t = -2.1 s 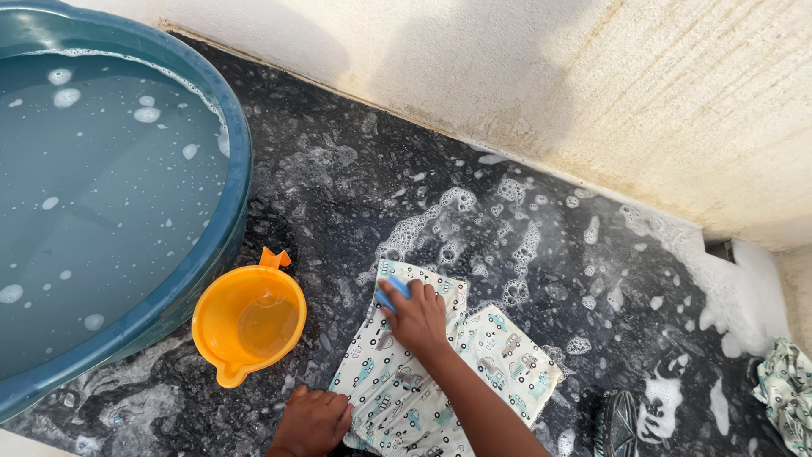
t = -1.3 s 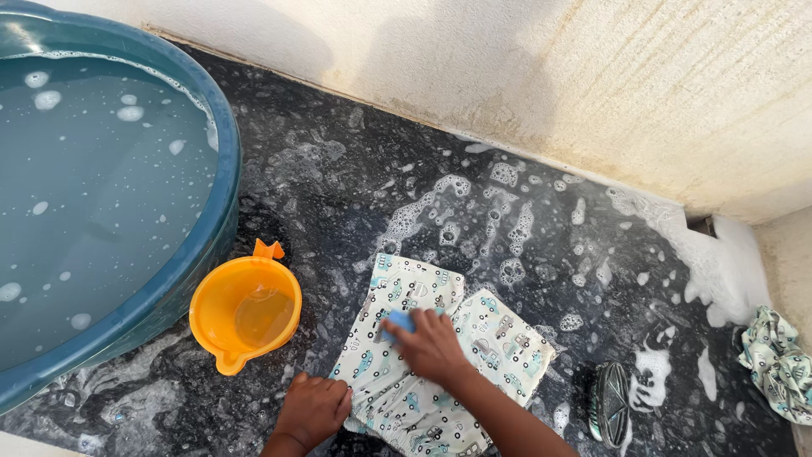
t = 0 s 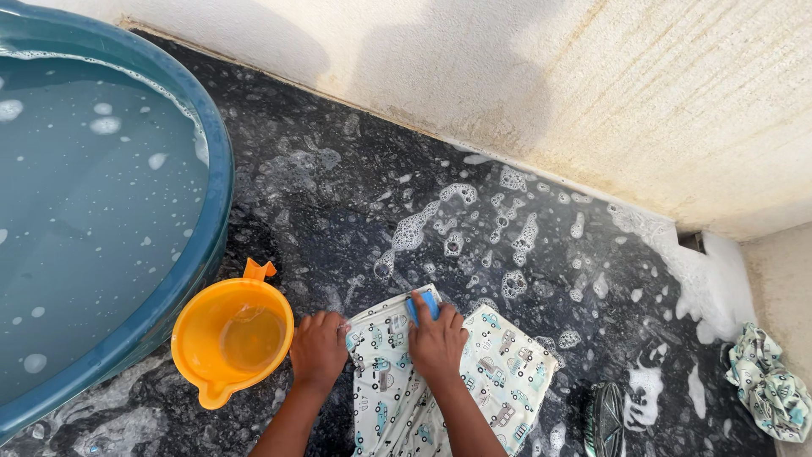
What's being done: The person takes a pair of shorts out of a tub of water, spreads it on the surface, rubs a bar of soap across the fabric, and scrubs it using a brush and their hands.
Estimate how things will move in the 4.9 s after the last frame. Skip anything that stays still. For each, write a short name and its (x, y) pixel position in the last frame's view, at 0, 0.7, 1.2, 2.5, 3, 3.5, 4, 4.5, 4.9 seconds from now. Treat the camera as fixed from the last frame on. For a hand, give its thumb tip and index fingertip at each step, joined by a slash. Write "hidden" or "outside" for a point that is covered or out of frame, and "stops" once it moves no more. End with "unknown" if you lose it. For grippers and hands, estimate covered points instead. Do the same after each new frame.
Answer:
blue soap bar: (422, 306) (416, 286) (437, 289) (380, 305) (388, 296) (414, 286) (365, 319) (380, 304) (395, 299)
left hand: (347, 328)/(342, 325) (360, 345)/(362, 338) (359, 348)/(373, 342) (342, 366)/(349, 352) stops
right hand: (404, 325)/(408, 291) (409, 297)/(412, 269) (432, 285)/(445, 260) (381, 310)/(384, 280) (375, 315)/(372, 286) (397, 303)/(400, 273) (370, 329)/(367, 296) (376, 326)/(356, 314) (388, 317)/(380, 294)

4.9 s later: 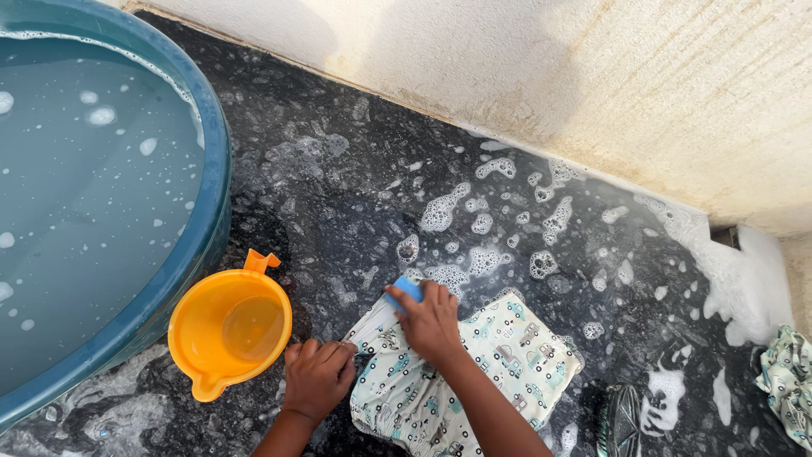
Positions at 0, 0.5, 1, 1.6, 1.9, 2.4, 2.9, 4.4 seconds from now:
blue soap bar: (403, 293) (434, 306) (398, 282) (398, 282) (378, 307) (419, 299) (407, 315) (440, 289)
left hand: (350, 358)/(352, 349) (341, 307)/(335, 310) (337, 333)/(334, 334) (339, 337)/(335, 339) (340, 339)/(333, 341) (338, 341)/(334, 340) (344, 344)/(340, 344) (347, 342)/(344, 342)
right hand: (396, 312)/(388, 288) (429, 306)/(438, 281) (389, 303)/(379, 278) (384, 301)/(377, 276) (383, 328)/(364, 311) (411, 320)/(398, 298) (404, 337)/(386, 318) (421, 298)/(431, 270)

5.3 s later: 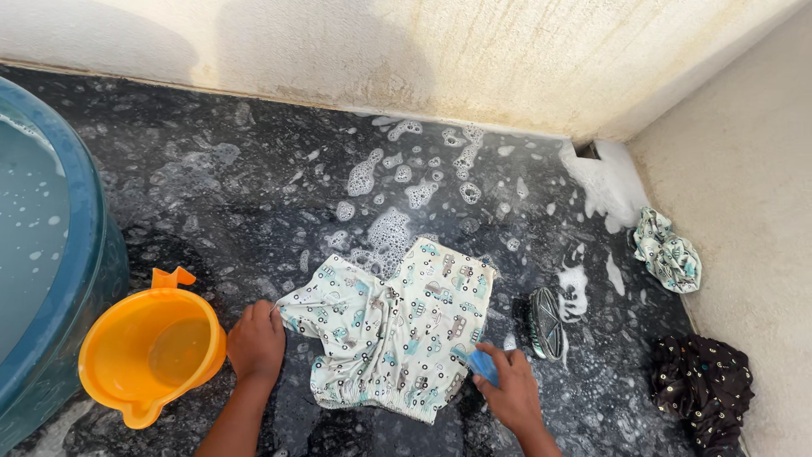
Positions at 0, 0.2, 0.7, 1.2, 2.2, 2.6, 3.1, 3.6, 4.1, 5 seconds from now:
white car-print shorts: (391, 328) (386, 328) (383, 324) (380, 321) (374, 324) (387, 299) (391, 299) (388, 298) (380, 299) (379, 299)
blue soap bar: (483, 367) (513, 387) (536, 410) stops
dark oval scrub brush: (546, 322) (546, 322) (546, 322) (546, 322) (432, 339) (458, 268) (388, 343) (371, 372) (365, 371) (385, 368)
left hand: (277, 310)/(269, 313) (265, 278)/(261, 286) (367, 344)/(361, 307) (363, 344)/(358, 312) (377, 418)/(365, 390) (374, 384)/(371, 356) (343, 396)/(339, 378) (338, 395)/(335, 383) (332, 397)/(330, 385) (330, 369)/(326, 368)
right hand: (476, 379)/(481, 345) (505, 402)/(511, 368) (393, 348)/(404, 308) (456, 388)/(457, 362) (421, 358)/(430, 312) (446, 280)/(455, 245) (376, 362)/(392, 322) (355, 403)/(360, 363) (350, 392)/(357, 359) (368, 388)/(377, 354)

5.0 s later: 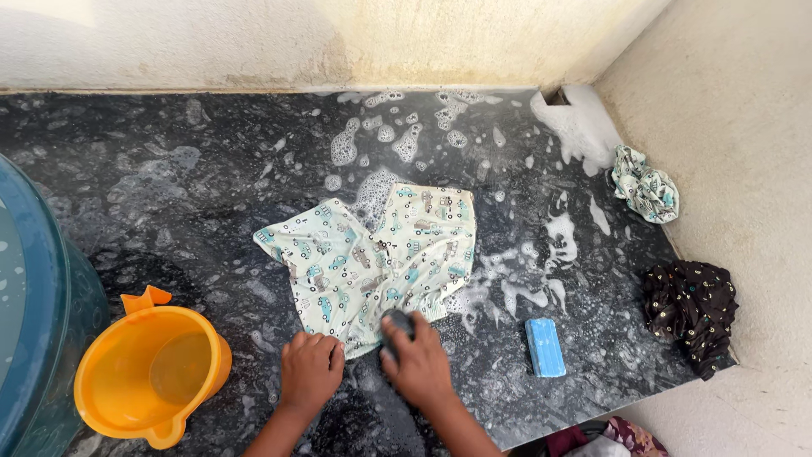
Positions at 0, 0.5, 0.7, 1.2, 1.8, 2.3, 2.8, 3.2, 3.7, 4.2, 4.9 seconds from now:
dark oval scrub brush: (397, 331) (477, 334) (486, 362) (486, 362) (486, 362) (424, 354) (359, 346) (355, 339) (411, 301) (437, 284) (444, 314)
left hand: (341, 344)/(337, 344) (333, 337)/(327, 344) (346, 344)/(335, 340) (343, 344)/(341, 333) (355, 356)/(347, 336) (353, 352)/(348, 325) (343, 347)/(346, 324) (341, 347)/(346, 325) (340, 350)/(347, 327) (342, 351)/(349, 328) (338, 352)/(343, 339)
right hand: (383, 355)/(385, 321) (454, 344)/(476, 316) (438, 330)/(443, 302) (437, 299)/(436, 297) (424, 306)/(427, 300) (434, 304)/(457, 286) (362, 359)/(373, 318) (364, 352)/(368, 311) (402, 321)/(408, 285) (417, 301)/(426, 267) (428, 332)/(439, 290)

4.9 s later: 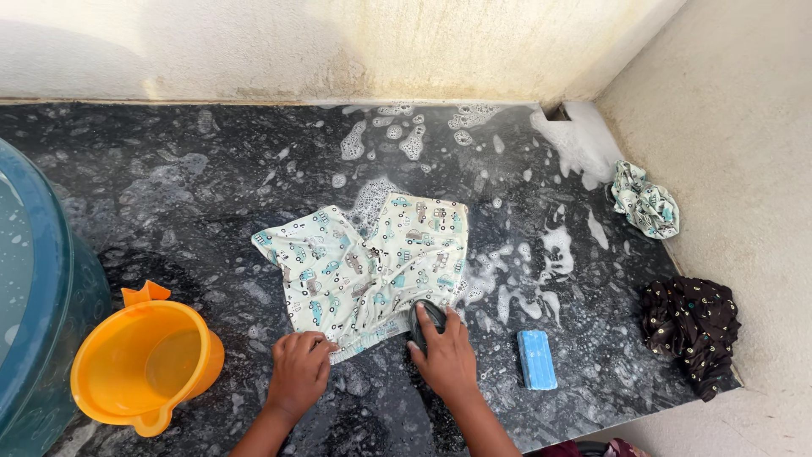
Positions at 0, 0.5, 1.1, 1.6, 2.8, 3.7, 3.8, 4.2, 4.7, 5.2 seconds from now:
white car-print shorts: (370, 275) (371, 278) (367, 276) (372, 284) (361, 292) (359, 293) (362, 290) (361, 294) (358, 291) (354, 292)
dark oval scrub brush: (426, 322) (464, 308) (404, 344) (412, 341) (429, 278) (426, 284) (393, 372) (396, 336) (375, 355) (359, 342)
left hand: (326, 358)/(332, 345) (409, 366)/(416, 334) (397, 370)/(390, 357) (395, 378)/(388, 369) (378, 383)/(369, 373) (375, 384)/(370, 370) (375, 382)/(367, 371) (378, 383)/(366, 379) (373, 388)/(368, 384) (367, 392)/(362, 390)
right hand: (415, 340)/(428, 299) (453, 321)/(469, 286) (408, 367)/(400, 334) (408, 371)/(395, 346) (423, 304)/(416, 273) (416, 309)/(416, 279) (400, 391)/(382, 361) (400, 369)/(387, 338) (384, 365)/(366, 331) (371, 354)/(354, 327)

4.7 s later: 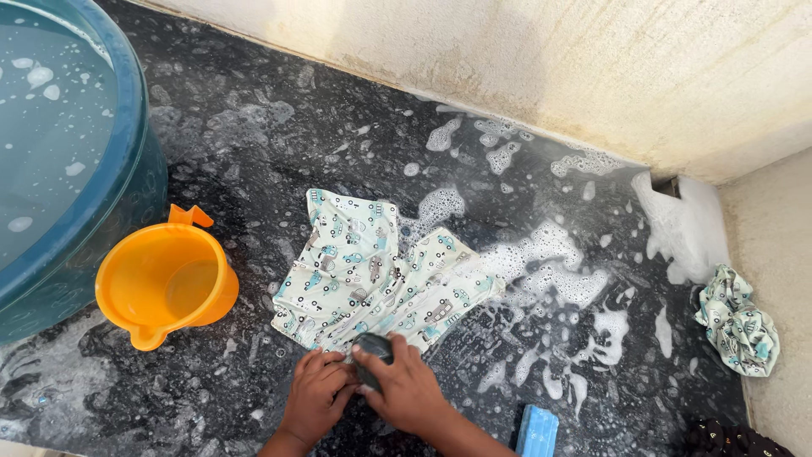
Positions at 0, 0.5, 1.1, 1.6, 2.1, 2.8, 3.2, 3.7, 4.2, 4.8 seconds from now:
white car-print shorts: (381, 287) (377, 286) (375, 287) (369, 290) (373, 294) (373, 281) (368, 280) (371, 277) (369, 274) (366, 284)
dark oval scrub brush: (372, 355) (362, 336) (429, 269) (414, 252) (389, 260) (327, 299) (340, 243) (293, 292) (259, 328) (306, 205)
left hand: (358, 387)/(354, 380) (350, 387)/(347, 383) (328, 350)/(324, 347) (310, 380)/(323, 359) (299, 377)/(302, 365) (280, 367)/(291, 354) (276, 364)/(276, 353) (272, 376)/(282, 358) (272, 376)/(273, 361) (267, 377)/(280, 360)
right hand: (376, 370)/(373, 329) (368, 353)/(363, 319) (411, 285)/(420, 260) (399, 271)/(406, 241) (375, 281)/(380, 255) (320, 329)/(313, 301) (331, 269)/(332, 241) (293, 323)/(277, 297) (265, 354)/(243, 332) (301, 231)/(286, 201)

